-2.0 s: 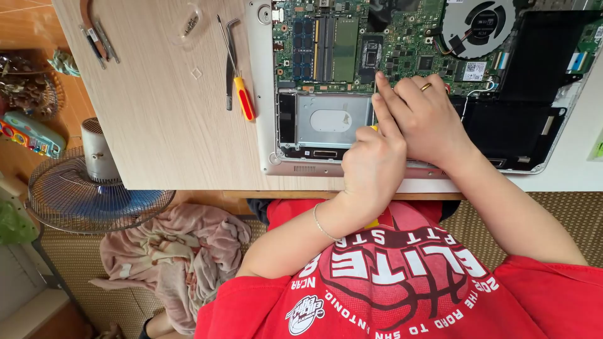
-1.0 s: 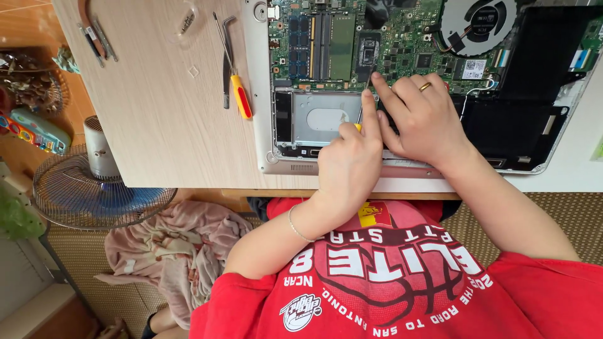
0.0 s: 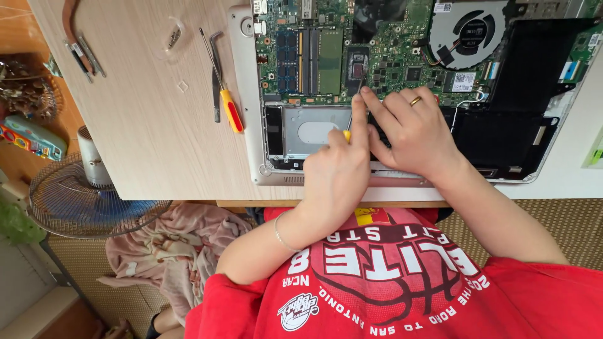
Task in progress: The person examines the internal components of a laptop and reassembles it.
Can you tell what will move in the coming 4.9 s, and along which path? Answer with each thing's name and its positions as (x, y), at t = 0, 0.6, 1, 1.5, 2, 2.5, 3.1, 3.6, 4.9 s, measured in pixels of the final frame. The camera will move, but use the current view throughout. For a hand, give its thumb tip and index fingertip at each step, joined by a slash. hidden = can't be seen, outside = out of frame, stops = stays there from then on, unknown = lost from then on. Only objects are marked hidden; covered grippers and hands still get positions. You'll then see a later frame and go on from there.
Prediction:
yellow-handled screwdriver: (349, 130) (348, 134) (355, 120) (344, 129) (348, 128) (350, 118) (339, 127) (337, 136) (345, 118)
left hand: (362, 135)/(355, 96) (356, 140)/(354, 102) (360, 127)/(356, 87) (347, 140)/(350, 98) (361, 132)/(352, 100) (354, 123)/(354, 88) (340, 136)/(347, 102) (337, 147)/(348, 106) (353, 129)/(356, 85)

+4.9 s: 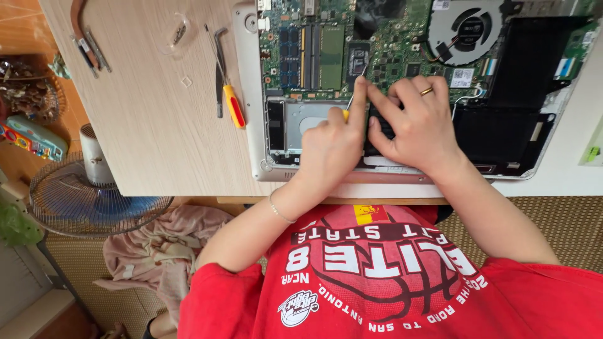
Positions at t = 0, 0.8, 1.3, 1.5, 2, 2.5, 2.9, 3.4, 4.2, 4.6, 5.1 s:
yellow-handled screwdriver: (347, 111) (337, 87) (337, 86) (338, 85) (337, 87) (332, 89) (330, 89) (329, 92) (298, 106) (337, 96) (340, 119)
left hand: (355, 123)/(358, 79) (336, 112)/(340, 74) (336, 115)/(339, 77) (335, 114)/(339, 76) (335, 117)/(338, 79) (332, 118)/(333, 79) (331, 118)/(330, 79) (329, 121)/(329, 82) (305, 119)/(295, 82) (332, 127)/(338, 87) (343, 138)/(343, 88)
right hand: (373, 121)/(367, 86) (375, 78)/(376, 62) (376, 55)/(381, 55) (377, 54)/(380, 54) (375, 49)/(379, 51) (377, 52)/(381, 52) (376, 52)/(381, 52) (399, 35)/(400, 23) outside (378, 61)/(367, 49) (376, 64)/(364, 53)

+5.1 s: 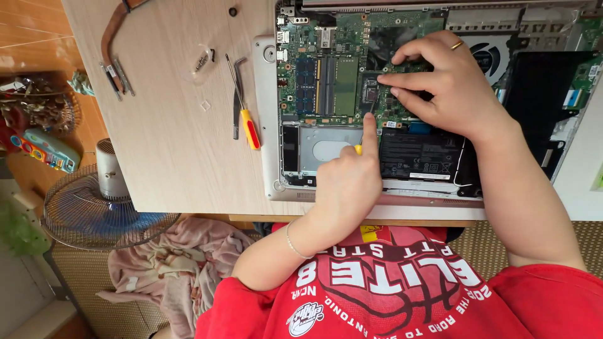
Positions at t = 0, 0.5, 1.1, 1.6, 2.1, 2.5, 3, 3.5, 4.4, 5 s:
yellow-handled screwdriver: (361, 143) (370, 141) (371, 138) (370, 143) (374, 146) (370, 149) (370, 153) (372, 149) (374, 143) (375, 152)
left hand: (363, 161)/(365, 114) (378, 153)/(370, 110) (376, 154)/(372, 109) (374, 156)/(372, 114) (376, 157)/(375, 116) (372, 162)/(372, 122) (372, 167)/(372, 127) (376, 161)/(374, 122) (378, 153)/(375, 116) (378, 163)/(374, 126)

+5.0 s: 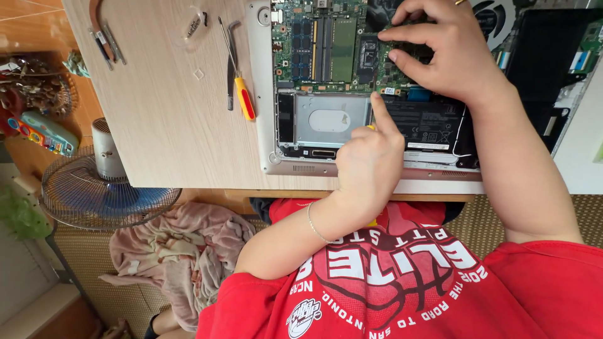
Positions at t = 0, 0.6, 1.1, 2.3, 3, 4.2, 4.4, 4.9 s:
yellow-handled screwdriver: (372, 122) (369, 123) (368, 127) (376, 113) (369, 118) (365, 110) (370, 107) (373, 102)
left hand: (375, 134)/(371, 94) (370, 132)/(366, 94) (368, 135)/(373, 98) (375, 115)/(379, 82) (371, 131)/(374, 86) (363, 124)/(372, 76) (371, 115)/(375, 76) (374, 112)/(375, 70)
right hand: (398, 58)/(391, 43) (403, 52)/(394, 34) (401, 55)/(394, 40) (410, 46)/(398, 41) (406, 49)/(394, 43) (406, 52)/(395, 44) stops

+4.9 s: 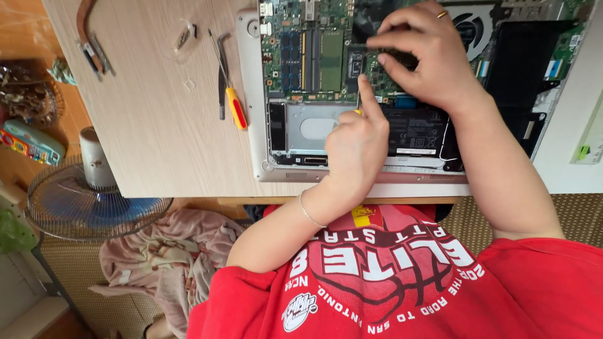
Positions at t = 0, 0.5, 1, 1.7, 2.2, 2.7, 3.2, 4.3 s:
yellow-handled screwdriver: (358, 107) (345, 117) (354, 113) (356, 108) (347, 114) (356, 116) (355, 108) (342, 95)
left hand: (359, 117)/(358, 78) (346, 132)/(351, 85) (355, 125)/(358, 82) (359, 119)/(357, 79) (351, 130)/(354, 81) (358, 128)/(358, 85) (357, 118)/(354, 77) (337, 125)/(344, 87)

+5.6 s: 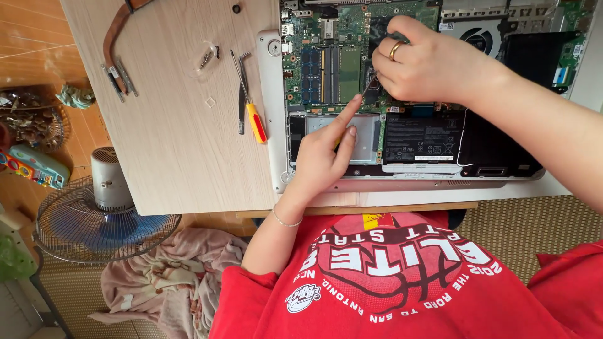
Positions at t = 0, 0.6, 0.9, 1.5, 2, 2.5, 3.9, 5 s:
yellow-handled screwdriver: (353, 106) (331, 112) (332, 113) (371, 109) (378, 115) (386, 111) (377, 111) (392, 45)
left hand: (352, 131)/(357, 95) (337, 128)/(329, 93) (338, 128)/(330, 93) (367, 137)/(375, 96) (383, 131)/(379, 83) (393, 124)/(384, 82) (386, 125)/(377, 79) (395, 59)/(381, 55)
right hand: (398, 67)/(401, 62) (330, 56)/(327, 47) (360, 26)/(392, 30) (415, 58)/(407, 54) (414, 64)/(394, 59) (409, 63)/(396, 45) (408, 63)/(414, 20) (420, 58)/(428, 21)

